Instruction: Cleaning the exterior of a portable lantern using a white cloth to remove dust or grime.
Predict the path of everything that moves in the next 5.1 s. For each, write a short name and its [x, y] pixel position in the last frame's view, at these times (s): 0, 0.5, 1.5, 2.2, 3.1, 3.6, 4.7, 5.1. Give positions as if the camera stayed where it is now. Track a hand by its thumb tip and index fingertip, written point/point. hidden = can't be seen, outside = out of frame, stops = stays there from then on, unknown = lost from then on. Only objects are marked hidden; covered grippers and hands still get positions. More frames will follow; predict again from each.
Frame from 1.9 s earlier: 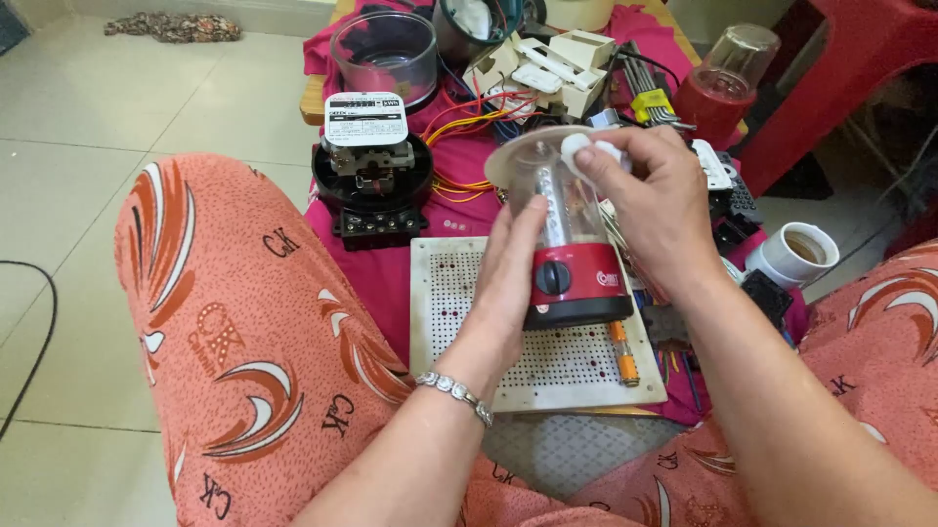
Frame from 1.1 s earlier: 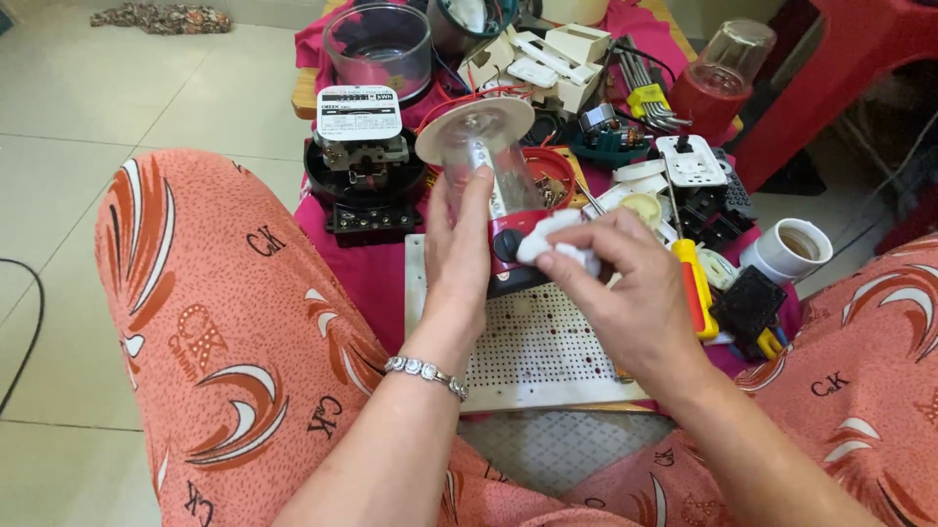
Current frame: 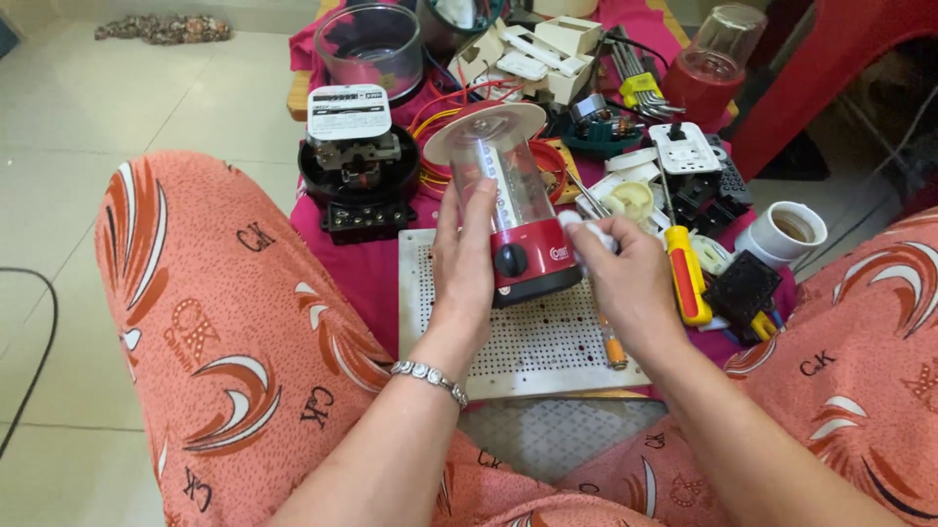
red and clear portable lantern: [509, 205] [512, 215] [509, 205] [516, 199] [550, 214] [582, 235] [575, 236] [585, 247]
white cloth: [585, 234] [578, 234] [573, 205] [587, 208] [581, 204] [607, 179] [612, 172] [623, 176]
left hand: [506, 166]/[464, 167] [513, 172]/[467, 175] [523, 180]/[475, 178] [527, 181]/[475, 173] [565, 185]/[505, 172] [602, 221]/[537, 196] [588, 204]/[539, 190] [603, 231]/[545, 198]
right hand: [574, 231]/[574, 244] [568, 230]/[567, 243] [561, 211]/[560, 208] [587, 216]/[577, 215] [568, 214]/[575, 189] [599, 193]/[600, 180] [610, 194]/[617, 165] [620, 184]/[621, 165]

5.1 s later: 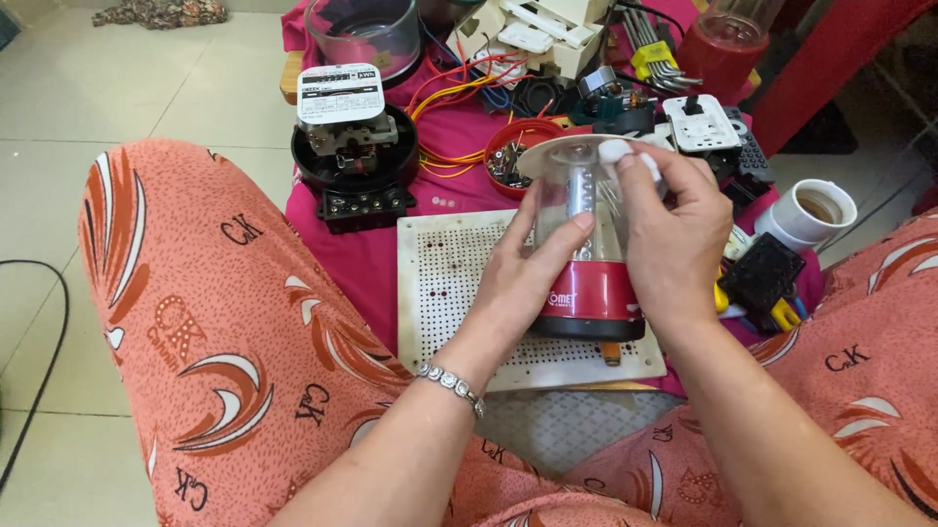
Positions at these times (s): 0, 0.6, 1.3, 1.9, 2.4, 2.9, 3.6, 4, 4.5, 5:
red and clear portable lantern: [586, 234] [605, 186] [583, 168] [629, 184] [626, 190] [632, 186] [562, 225] [560, 222] [552, 226] [574, 201]
white cloth: [627, 157] [645, 181] [669, 213] [710, 195] hidden hidden hidden hidden hidden hidden
left hand: [603, 217]/[545, 182] [617, 252]/[547, 143] [597, 241]/[523, 149] [634, 255]/[594, 150] [579, 184]/[581, 161] [619, 204]/[615, 188] [644, 219]/[617, 189] [642, 206]/[609, 186] [626, 187]/[609, 194] [599, 186]/[577, 188]
right hand: [624, 165]/[625, 144] [649, 188]/[631, 198] [695, 147]/[658, 138] [734, 133]/[668, 121] [722, 125]/[674, 108] [709, 136]/[672, 119] [660, 172]/[642, 170] [660, 181]/[629, 188] [670, 194]/[650, 200] [675, 178]/[646, 177]

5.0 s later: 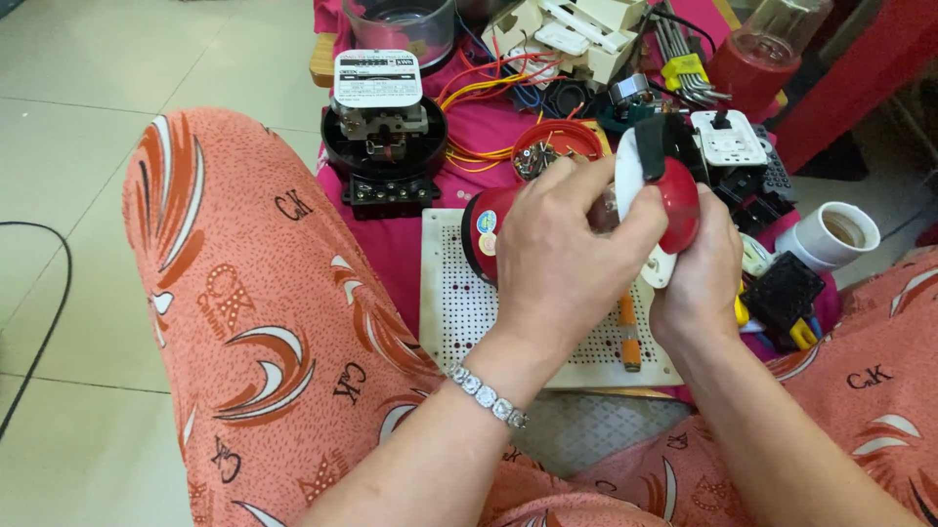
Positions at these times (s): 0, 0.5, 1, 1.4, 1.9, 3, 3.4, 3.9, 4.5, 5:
red and clear portable lantern: [608, 208] [640, 197] [611, 186] [605, 187] [597, 194] [588, 192] [585, 189] [587, 186] [591, 195] [586, 202]
white cloth: hidden hidden [689, 223] [709, 192] [682, 212] [667, 223] [672, 223] [700, 174] [682, 136] [696, 148]
left hand: [649, 194]/[621, 194] [615, 180]/[598, 144] [575, 148]/[589, 110] [557, 136]/[593, 108] [619, 129]/[605, 114] [613, 135]/[614, 123] [608, 127]/[613, 110] [549, 113]/[546, 88] [531, 73]/[527, 46] [551, 105]/[581, 119]
right hand: [705, 193]/[674, 189] [744, 155]/[708, 157] [726, 146]/[681, 167] [702, 149]/[699, 97] [612, 247]/[662, 179] [592, 255]/[657, 199] [604, 245]/[653, 184] [718, 185]/[705, 139] [688, 163]/[727, 94] [715, 146]/[707, 117]

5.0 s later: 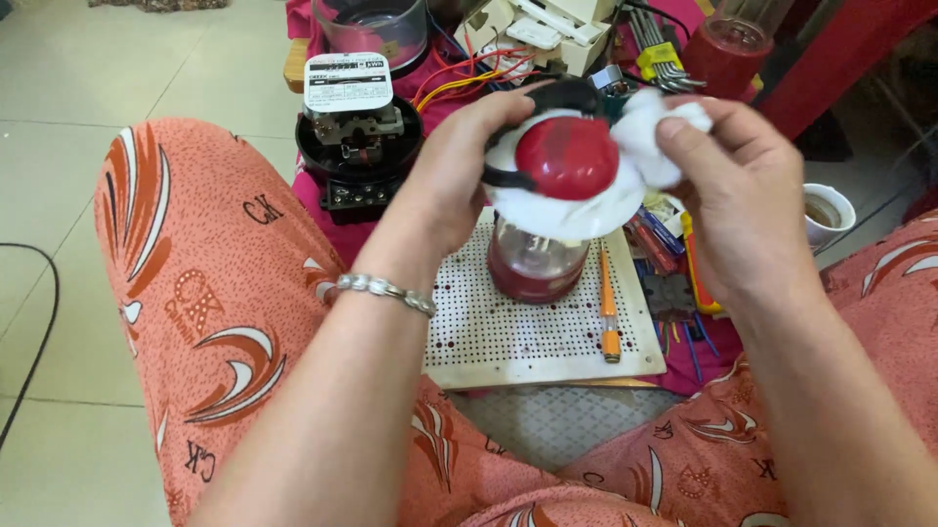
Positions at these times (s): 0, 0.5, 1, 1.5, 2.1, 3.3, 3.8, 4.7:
red and clear portable lantern: [554, 193] [557, 207] [563, 217] [560, 212] [561, 214] [550, 205] [550, 203] [538, 213]
white cloth: [655, 135] [641, 150] [640, 151] [635, 154] [645, 176] [643, 210] [628, 133] [569, 172]
left hand: [512, 100]/[544, 113] [513, 114]/[547, 123] [526, 129]/[560, 133] [517, 127]/[544, 147] [519, 133]/[552, 111] [506, 124]/[530, 99] stops
right hand: [671, 131]/[664, 104] [648, 146]/[637, 136] [635, 140]/[624, 145] [634, 140]/[628, 143] [642, 160]/[635, 159] [631, 206]/[636, 201] [629, 121]/[621, 114] [543, 175]/[552, 160]

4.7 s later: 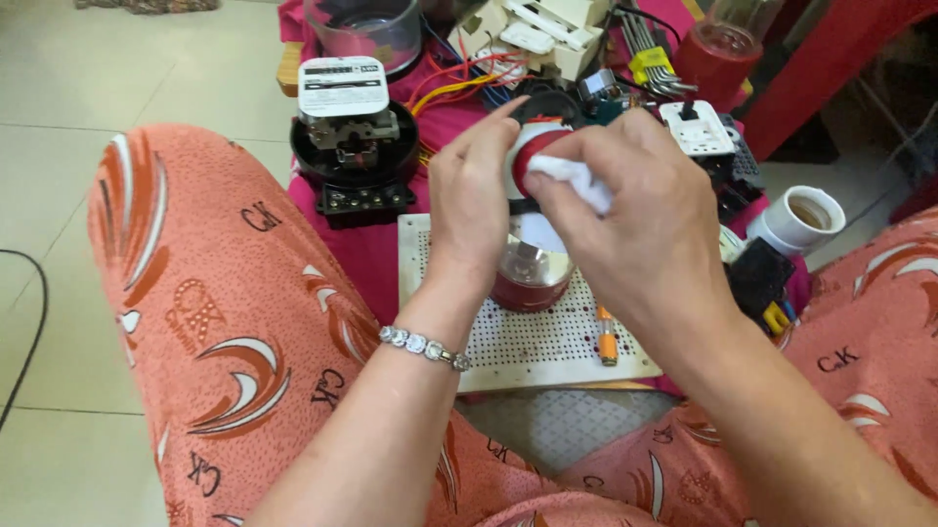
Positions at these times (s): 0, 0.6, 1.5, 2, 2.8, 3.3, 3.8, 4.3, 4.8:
red and clear portable lantern: [536, 217] [543, 220] [567, 213] [580, 219] [592, 210] [589, 209] [587, 212] [586, 212] [597, 218]
white cloth: [569, 176] [563, 117] [644, 90] [620, 104] [644, 84] [650, 86] [646, 96] [645, 95] [663, 105]
left hand: [505, 129]/[529, 104] [487, 132]/[532, 114] [528, 113]/[533, 135] [526, 81]/[530, 50] [532, 117]/[541, 44] [508, 86]/[542, 39] [497, 88]/[543, 28] [496, 92]/[545, 43] [603, 114]/[600, 94]
right hand: [542, 179]/[551, 163] [550, 122]/[570, 105] [644, 98]/[649, 60] [607, 121]/[606, 61] [650, 91]/[652, 83] [652, 84]/[649, 100] [637, 96]/[638, 99] [665, 79]/[639, 100] [689, 85]/[658, 95]

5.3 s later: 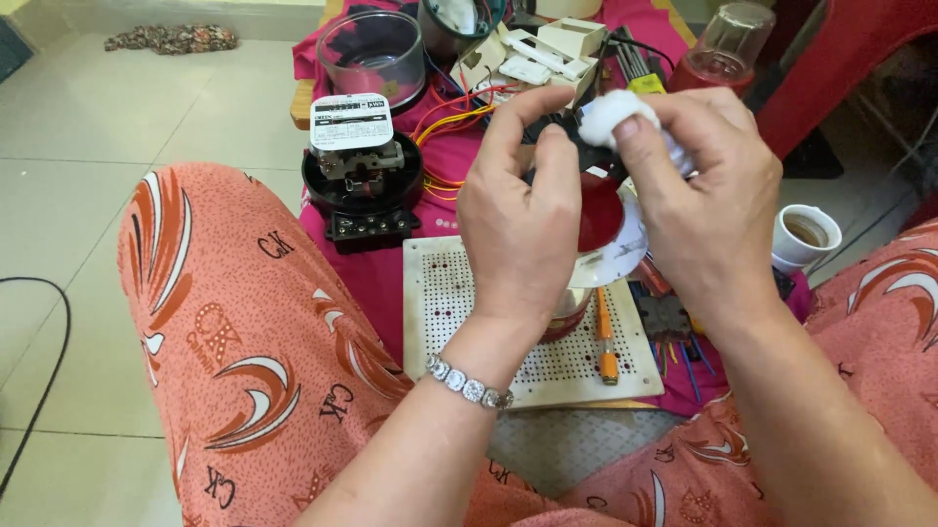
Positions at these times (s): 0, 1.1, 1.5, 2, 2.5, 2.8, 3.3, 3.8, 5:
red and clear portable lantern: [594, 234] [573, 260] [588, 229] [600, 269] [607, 252] [603, 217] [595, 216] [586, 229] [596, 248]
white cloth: [624, 122] [567, 175] [636, 117] [605, 107] [626, 178] [642, 218] [639, 191] [634, 205] [649, 208]
left hand: [557, 146]/[569, 97] [501, 119]/[553, 76] [510, 113]/[559, 75] [562, 106]/[551, 80] [547, 106]/[613, 123] [558, 100]/[599, 114] [605, 146]/[591, 82] [585, 138]/[590, 95] [623, 134]/[626, 108]
right hand: [630, 129]/[629, 112] [564, 185]/[552, 154] [663, 117]/[625, 117] [585, 113]/[576, 88] [630, 210]/[630, 163] [638, 245]/[648, 220] [631, 229]/[644, 178] [655, 198]/[661, 157] [637, 202]/[610, 171]

